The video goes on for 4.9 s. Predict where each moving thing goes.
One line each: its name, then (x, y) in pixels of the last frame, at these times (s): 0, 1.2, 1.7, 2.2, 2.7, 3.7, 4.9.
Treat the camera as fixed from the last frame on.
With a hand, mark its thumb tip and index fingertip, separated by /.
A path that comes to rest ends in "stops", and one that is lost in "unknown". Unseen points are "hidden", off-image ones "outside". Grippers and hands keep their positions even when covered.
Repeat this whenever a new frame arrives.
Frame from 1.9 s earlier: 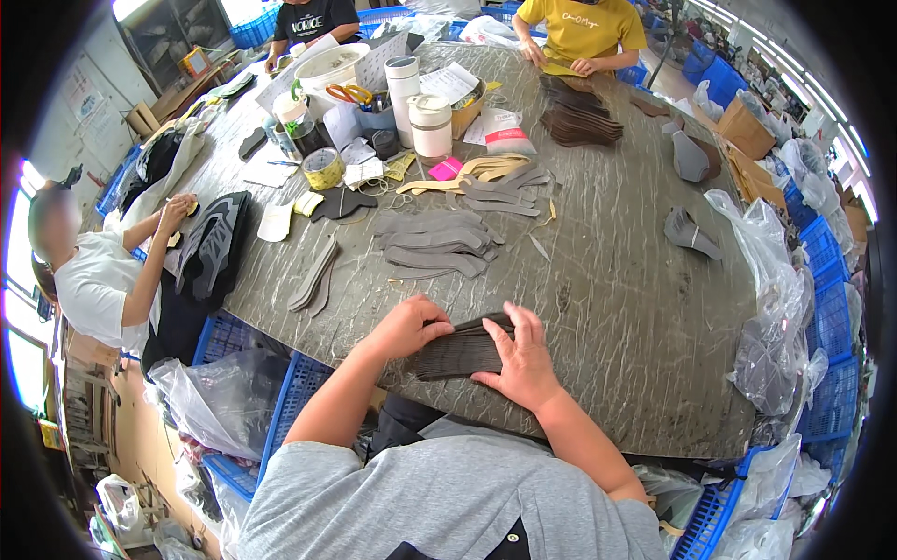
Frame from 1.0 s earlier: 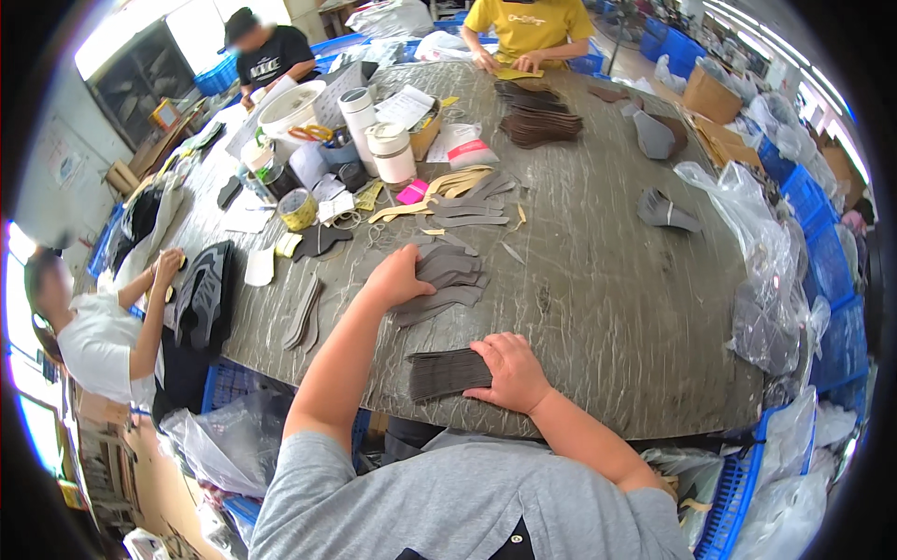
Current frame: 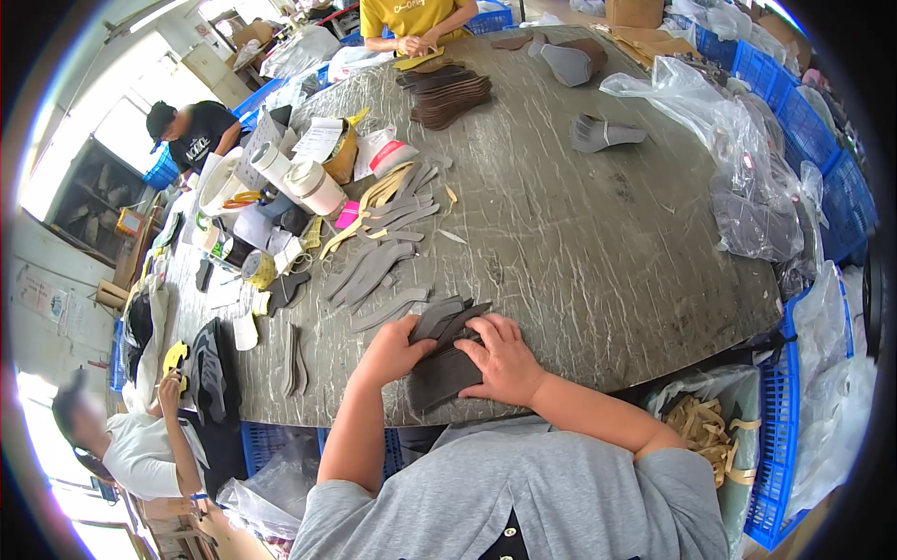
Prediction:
bunch of grey curved fabric pieces: (443, 319) (417, 326) (441, 321) hidden hidden hidden hidden
small bunch of grey curved fabric pieces: (391, 308) (391, 308) (391, 308) (391, 308) (391, 308) (391, 308) (417, 308)
left hand: (433, 345)/(425, 328) (414, 338)/(406, 325) (433, 333)/(432, 321) (441, 341)/(437, 326) (450, 337)/(447, 325) (366, 339)/(385, 329) (415, 333)/(408, 320)
right hand: (466, 394)/(462, 345) (470, 389)/(461, 344) (470, 390)/(455, 333) (475, 392)/(452, 313) (477, 389)/(460, 308) (469, 397)/(443, 327) (475, 398)/(456, 330)

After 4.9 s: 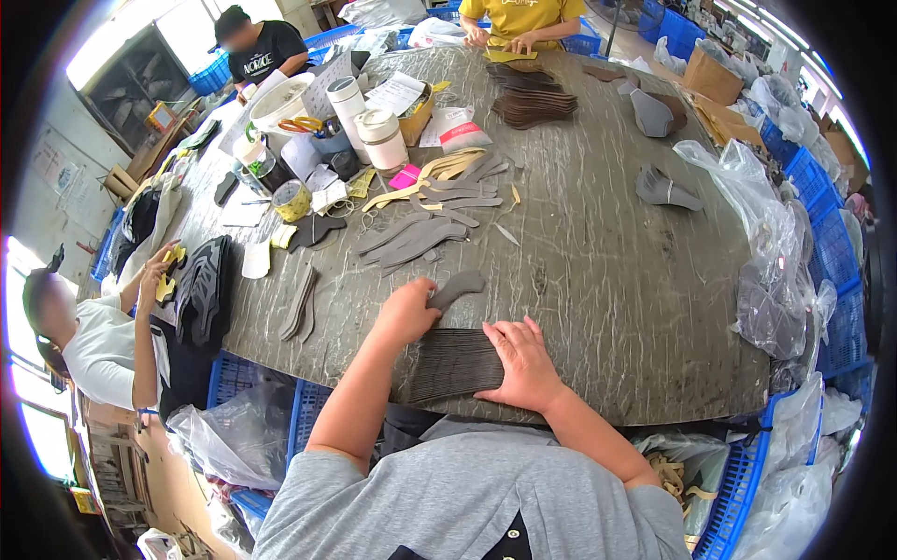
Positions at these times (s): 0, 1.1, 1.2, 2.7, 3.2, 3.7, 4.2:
bunch of grey wavy fabric strips: (418, 241) (418, 241) (418, 241) (440, 277) (460, 318) (482, 319) hidden
left hand: (438, 315)/(433, 300) (435, 285)/(428, 270) (427, 274)/(416, 255) (434, 295)/(433, 290) (447, 337)/(453, 322) (473, 329)/(472, 324) (463, 309)/(466, 295)

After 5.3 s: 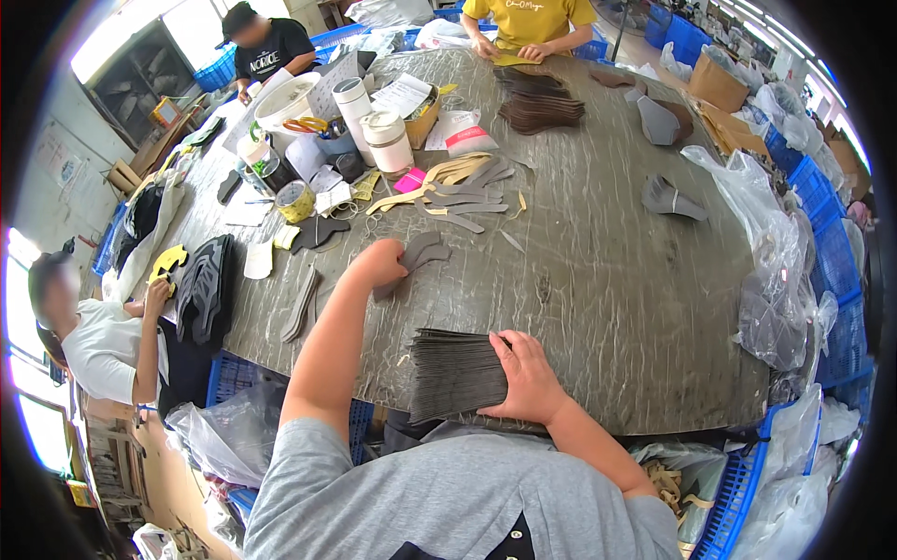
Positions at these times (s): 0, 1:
thick stack of dark fabric pieces: (460, 372) (465, 352)
left hand: (405, 272)/(400, 261) (454, 318)/(452, 300)
right hand: (484, 411)/(494, 336) (490, 387)/(499, 307)

